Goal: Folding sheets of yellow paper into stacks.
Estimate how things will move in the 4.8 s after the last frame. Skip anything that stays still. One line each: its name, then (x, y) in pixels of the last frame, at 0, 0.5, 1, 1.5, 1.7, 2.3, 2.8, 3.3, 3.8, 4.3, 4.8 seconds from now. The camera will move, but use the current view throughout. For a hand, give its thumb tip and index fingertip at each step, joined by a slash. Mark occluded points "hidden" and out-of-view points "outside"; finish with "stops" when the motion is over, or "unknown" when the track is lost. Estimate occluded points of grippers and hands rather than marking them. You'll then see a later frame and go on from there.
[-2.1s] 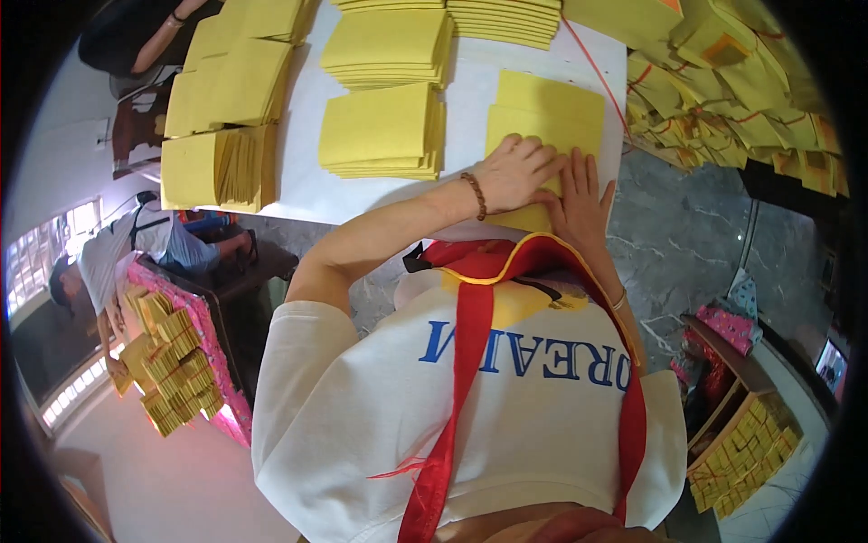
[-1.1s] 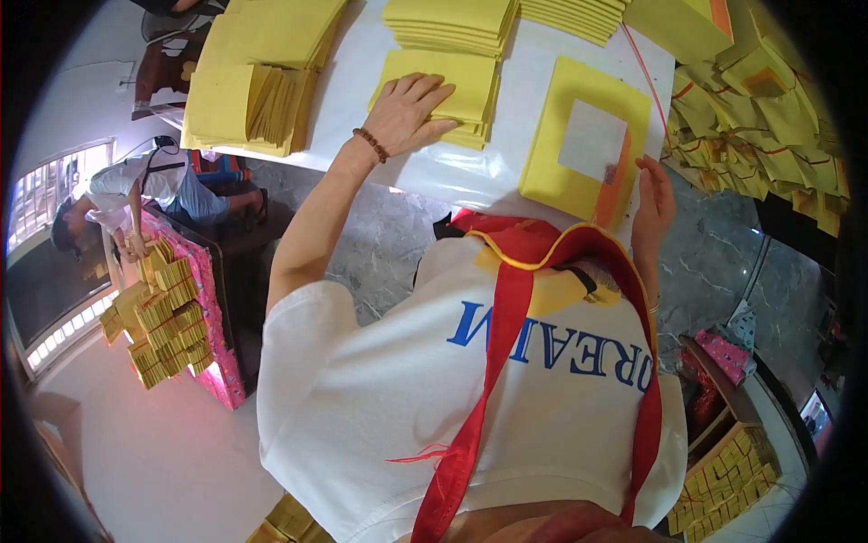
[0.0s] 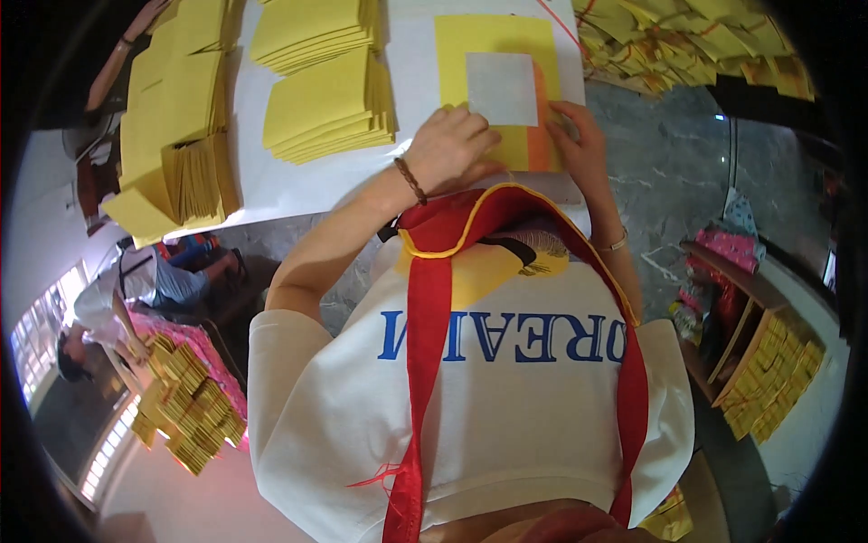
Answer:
yellow paper sheets with silver square: (498, 92) (499, 85) (498, 84) (502, 84) (505, 89) (503, 102) (493, 97) (496, 95) (493, 90) (495, 90) (308, 93)
left hand: (487, 156)/(491, 134) (495, 148)/(493, 142) (489, 137)/(487, 138) (486, 147)/(492, 116) (455, 125)/(470, 99) (453, 122)/(451, 126) (452, 98)/(447, 100) (487, 111)/(479, 75) (507, 121)/(511, 82) (509, 123)/(517, 91) (309, 117)/(319, 75)
right hand: (552, 122)/(555, 105) (562, 114)/(550, 111) (566, 112)/(550, 112) (545, 128)/(544, 115) (550, 127)/(551, 110) (548, 137)/(549, 112) (538, 110)/(543, 90) (537, 109)/(542, 89) (517, 118)/(525, 80) (568, 90)/(562, 67) (586, 99)/(581, 85)

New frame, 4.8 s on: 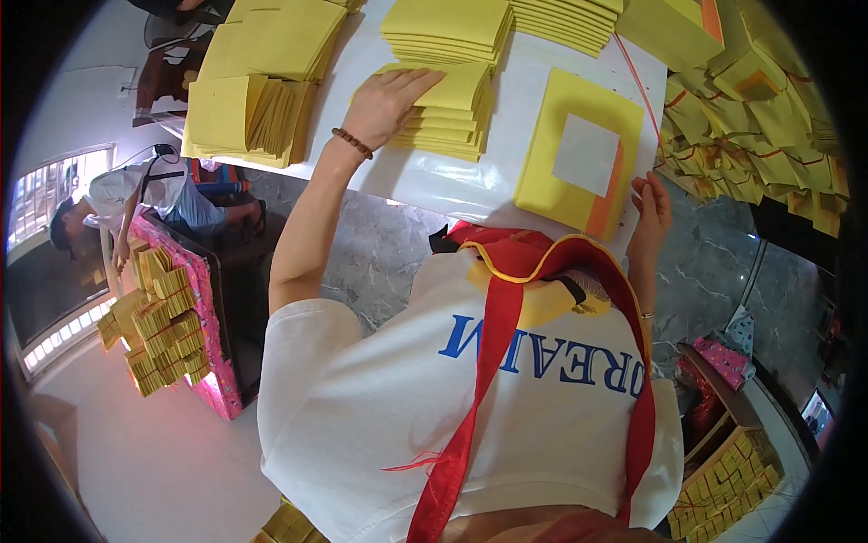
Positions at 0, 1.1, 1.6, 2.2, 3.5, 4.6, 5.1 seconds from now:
left hand: (414, 107)/(441, 74) (528, 167)/(537, 147) (564, 206)/(573, 196) (555, 224)/(568, 209) (559, 223)/(585, 204) (564, 194)/(563, 190) (561, 192)/(560, 188)
right hand: (649, 188)/(648, 174) (623, 193)/(628, 179) (620, 190)/(620, 175) (650, 192)/(628, 160) (645, 202)/(628, 182) (628, 201)/(621, 190) (629, 200)/(623, 187)

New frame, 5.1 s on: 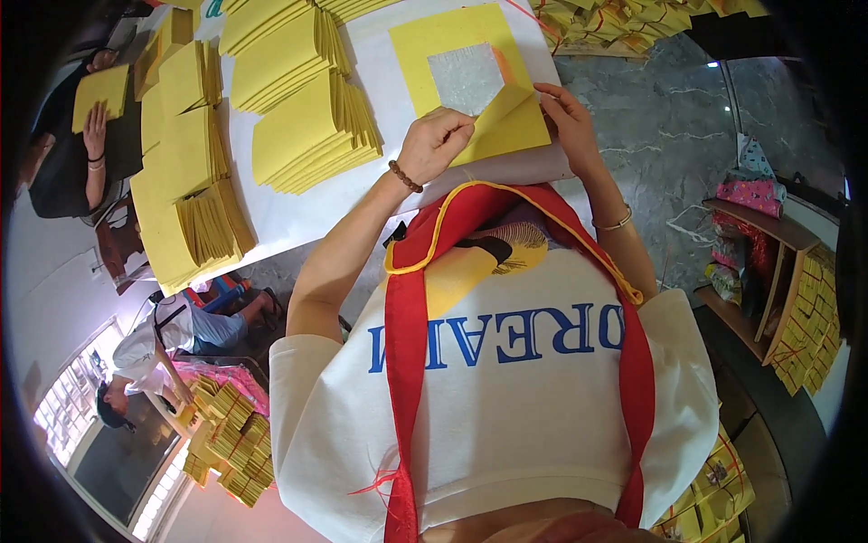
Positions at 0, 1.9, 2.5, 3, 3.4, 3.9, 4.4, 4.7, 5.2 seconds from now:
yellow paper sheets with silver square: (467, 80) (466, 79) (466, 80) (465, 79) (469, 82) (473, 83) (472, 106) (473, 91) (468, 93)
left hand: (469, 132)/(468, 128) (473, 133)/(472, 122) (481, 140)/(475, 132) (482, 143)/(478, 134) (482, 149)/(493, 124) (423, 117)/(429, 84) (442, 146)/(445, 134) (440, 111)/(435, 110) (438, 110)/(409, 90)
right hand: (544, 94)/(532, 86) (551, 97)/(538, 84) (534, 97)/(524, 84) (541, 112)/(537, 86) (516, 101)/(514, 61) (517, 109)/(511, 90) (527, 136)/(519, 123) (513, 101)/(516, 78) (509, 102)/(510, 74)

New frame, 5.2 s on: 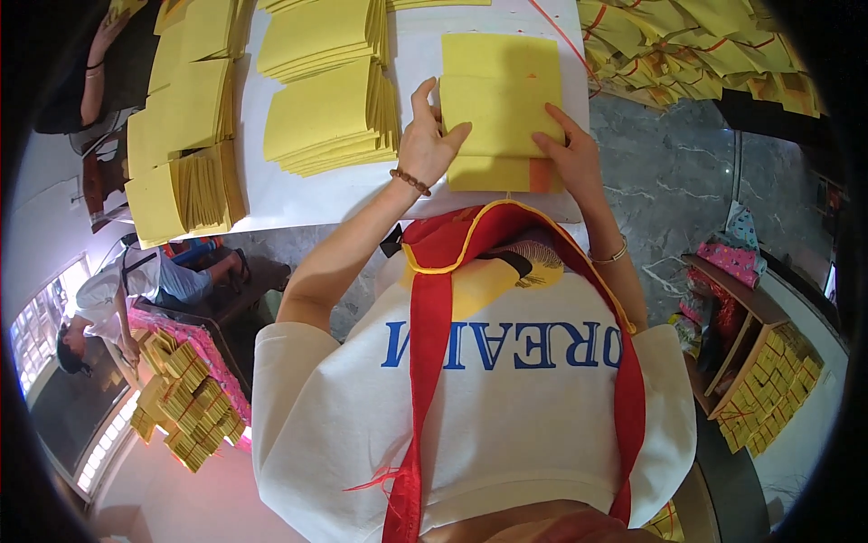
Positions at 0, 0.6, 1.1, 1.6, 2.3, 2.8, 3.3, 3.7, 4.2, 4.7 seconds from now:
yellow paper sheets with silver square: (500, 117) (499, 116) (502, 112) (505, 112) (313, 94) hidden hidden hidden hidden hidden
stack of folded yellow paper: (330, 118) (330, 118) (330, 118) (330, 118) (330, 118) (341, 119) (340, 124) (340, 138) (341, 138) (344, 128)
left hand: (467, 127)/(443, 98) (519, 142)/(521, 102) (508, 142)/(512, 104) (508, 149)/(530, 113) (299, 115)/(307, 80) (318, 119)/(288, 99) (321, 125)/(330, 116) (331, 177)/(283, 120) (339, 171)/(296, 114) (346, 168)/(315, 116)
right hand: (536, 137)/(545, 108) (533, 132)/(543, 103) (504, 133)/(513, 96) (547, 114)/(549, 84) (460, 90)/(452, 73) (365, 103)/(390, 76) (379, 122)/(392, 82) (380, 165)/(405, 70) (384, 163)/(396, 67) (372, 103)/(381, 61)

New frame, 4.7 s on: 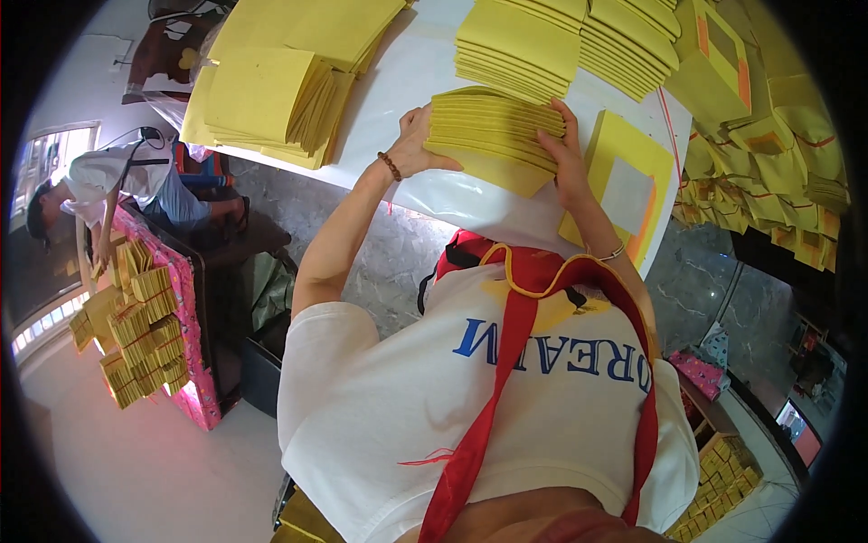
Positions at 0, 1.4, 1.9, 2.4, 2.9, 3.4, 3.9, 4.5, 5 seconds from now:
stack of folded yellow paper: (494, 137) (598, 153) (585, 155) (580, 154) (573, 149) (580, 148) (499, 136) (515, 140) (608, 75)
left hand: (457, 171)/(452, 108) (551, 110)/(548, 87) (542, 113)/(527, 96) (551, 109)/(519, 99) (562, 116)/(514, 99) (556, 125)/(516, 84) (465, 171)/(456, 99) (474, 173)/(465, 115) (493, 25)/(525, 30)

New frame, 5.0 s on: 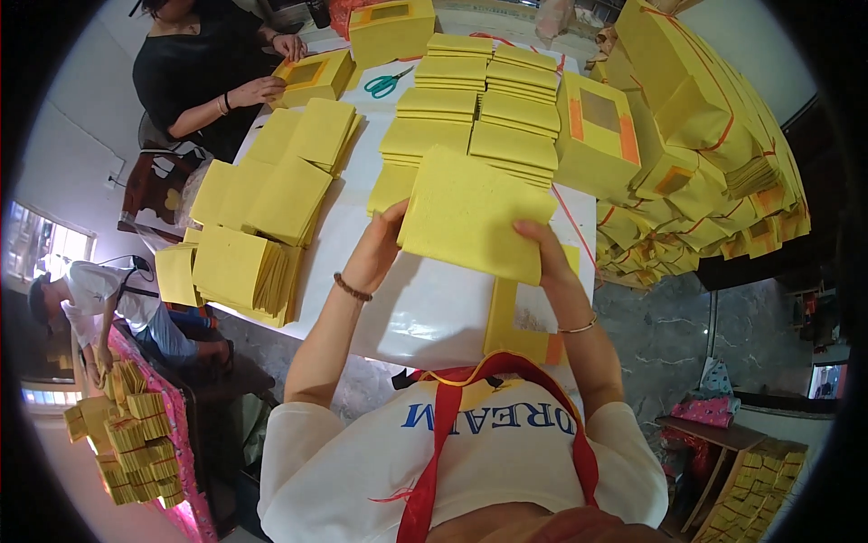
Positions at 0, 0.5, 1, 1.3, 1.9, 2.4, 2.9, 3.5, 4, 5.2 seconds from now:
stack of folded yellow paper: (476, 216) (490, 119) (477, 54) (445, 23) (462, 53) (456, 53) (455, 52) (481, 47) hidden hidden
left hand: (374, 210)/(412, 195) (447, 123)/(464, 119) (456, 49)/(457, 51) (428, 17)/(435, 21) (447, 43)/(451, 48) (444, 42)/(444, 50) (444, 25)/(428, 35) (443, 62)/(443, 52) (488, 309)/(478, 279) (517, 357)/(522, 348)
right hand: (516, 225)/(501, 213) (517, 133)/(504, 126) (489, 70)/(492, 78) (520, 134)/(526, 118) (543, 210)/(544, 194) (539, 227)/(539, 208) (544, 233)/(543, 217) (587, 295)/(590, 285) (568, 308)/(571, 292) (558, 322)/(556, 319)

